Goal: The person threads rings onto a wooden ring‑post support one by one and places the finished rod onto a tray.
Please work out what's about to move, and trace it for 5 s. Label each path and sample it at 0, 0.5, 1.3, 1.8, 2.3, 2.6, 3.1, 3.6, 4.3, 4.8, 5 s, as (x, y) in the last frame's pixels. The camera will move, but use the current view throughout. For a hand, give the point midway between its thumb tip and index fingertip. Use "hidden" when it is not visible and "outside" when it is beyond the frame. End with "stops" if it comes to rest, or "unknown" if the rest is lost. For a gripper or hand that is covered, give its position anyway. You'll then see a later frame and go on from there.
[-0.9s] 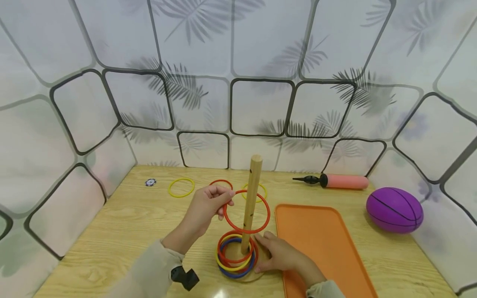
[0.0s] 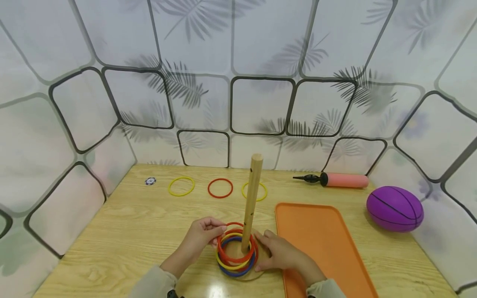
yellow plastic ring: (181, 187) (181, 187) (181, 187) (181, 187) (181, 187) (181, 187) (181, 185) (177, 189) (181, 190) (188, 190) (189, 197)
left hand: (227, 227) (223, 233) (207, 216) (191, 196) (181, 194) (181, 194) (181, 196) (182, 200) (184, 196) (186, 190) (186, 187)

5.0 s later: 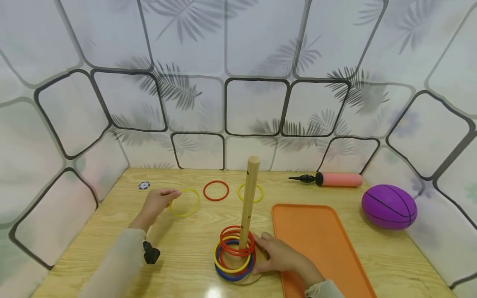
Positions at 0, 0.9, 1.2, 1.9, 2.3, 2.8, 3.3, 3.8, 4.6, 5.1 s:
yellow plastic ring: (184, 202) (200, 178) (208, 164) (234, 159) (247, 177) (253, 208) (241, 241) (236, 247) (240, 250) (240, 250)
left hand: (181, 191) (188, 165) (194, 149) (217, 141) (230, 158) (239, 190) (233, 219) (231, 227) (226, 220) (214, 200)

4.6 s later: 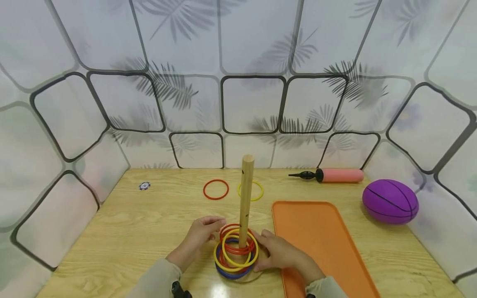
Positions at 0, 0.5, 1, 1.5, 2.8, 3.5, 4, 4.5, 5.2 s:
red plastic ring: (216, 190) (216, 190) (216, 190) (216, 190) (212, 192) (213, 191) (214, 200) (211, 174) (213, 142)
left hand: (225, 219) (213, 199) (211, 193) (212, 193) (215, 202) (214, 195) (208, 186) (200, 168) (198, 136)

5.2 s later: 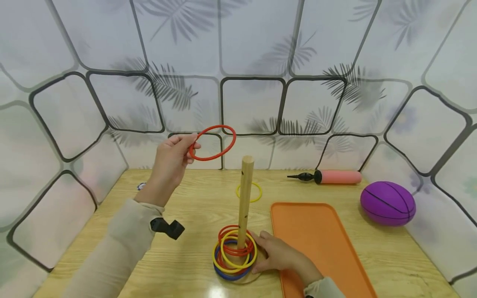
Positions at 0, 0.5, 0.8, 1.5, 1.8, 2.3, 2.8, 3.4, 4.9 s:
red plastic ring: (213, 142) (236, 156) (244, 174) (241, 209) (242, 221) (239, 238) (235, 246) stops
left hand: (198, 136) (218, 142) (228, 158) (228, 196) (229, 208) (228, 224) (225, 230) (222, 221) (239, 200)

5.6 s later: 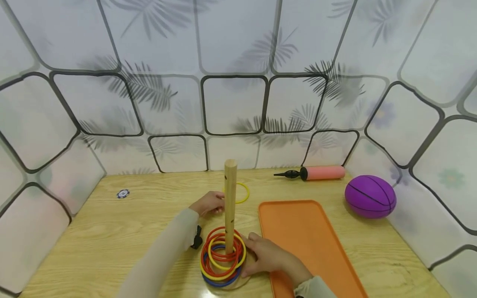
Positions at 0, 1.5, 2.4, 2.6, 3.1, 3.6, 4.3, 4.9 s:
yellow plastic ring: (237, 193) (221, 202) (215, 208) (212, 201) (200, 179) (187, 163) (197, 148) (228, 180)
left hand: (228, 205) (219, 208) (208, 191) (202, 185) (187, 168) (173, 154) (179, 136) (212, 161)

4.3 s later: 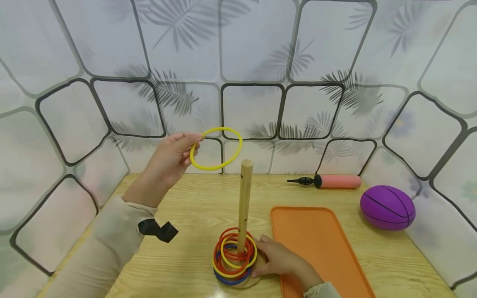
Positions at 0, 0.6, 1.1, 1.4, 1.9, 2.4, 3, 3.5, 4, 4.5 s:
yellow plastic ring: (217, 148) (244, 179) (246, 204) (245, 214) (244, 232) (236, 242) (236, 251) stops
left hand: (201, 137) (230, 161) (233, 183) (235, 193) (236, 211) (230, 224) (229, 235) (229, 229) (246, 224) (248, 224)

